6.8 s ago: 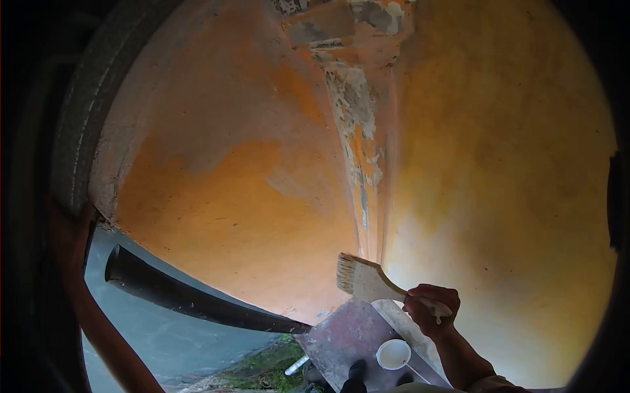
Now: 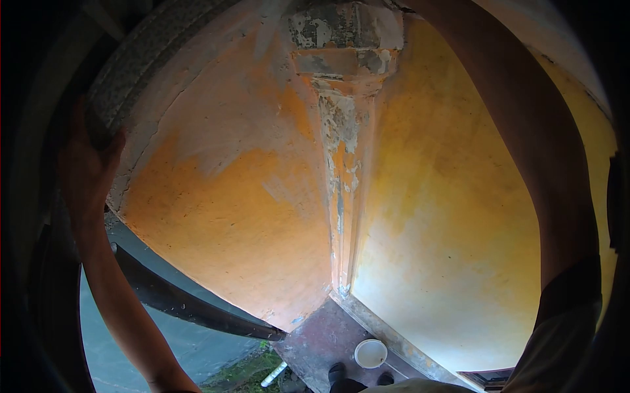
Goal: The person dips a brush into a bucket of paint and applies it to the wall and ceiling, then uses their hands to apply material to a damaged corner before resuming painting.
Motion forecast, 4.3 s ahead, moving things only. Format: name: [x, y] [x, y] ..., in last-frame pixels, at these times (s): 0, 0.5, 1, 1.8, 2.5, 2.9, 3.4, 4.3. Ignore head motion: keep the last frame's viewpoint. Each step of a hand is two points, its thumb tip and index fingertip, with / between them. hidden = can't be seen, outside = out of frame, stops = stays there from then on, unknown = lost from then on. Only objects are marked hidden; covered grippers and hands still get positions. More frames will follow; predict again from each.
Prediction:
wide paintbrush with wooden handle: hidden hidden hidden [276, 15] [265, 37] [317, 158] [364, 233] [378, 239]

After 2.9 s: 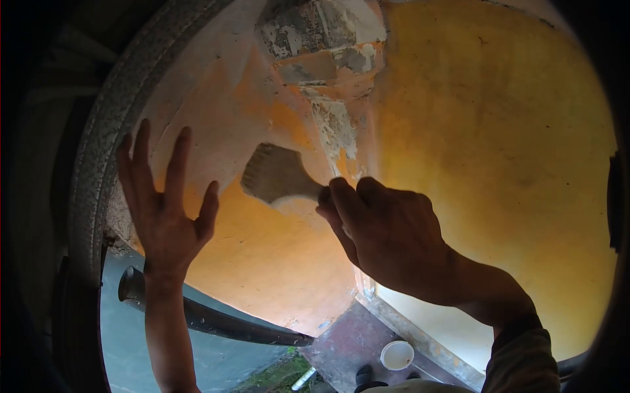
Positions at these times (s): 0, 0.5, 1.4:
wide paintbrush with wooden handle: [293, 181] [367, 245] [383, 250]
left hand: [206, 174]/[180, 125] [238, 7]/outside outside
right hand: [323, 215]/[347, 202] [388, 265]/[397, 260] [407, 270]/[413, 266]

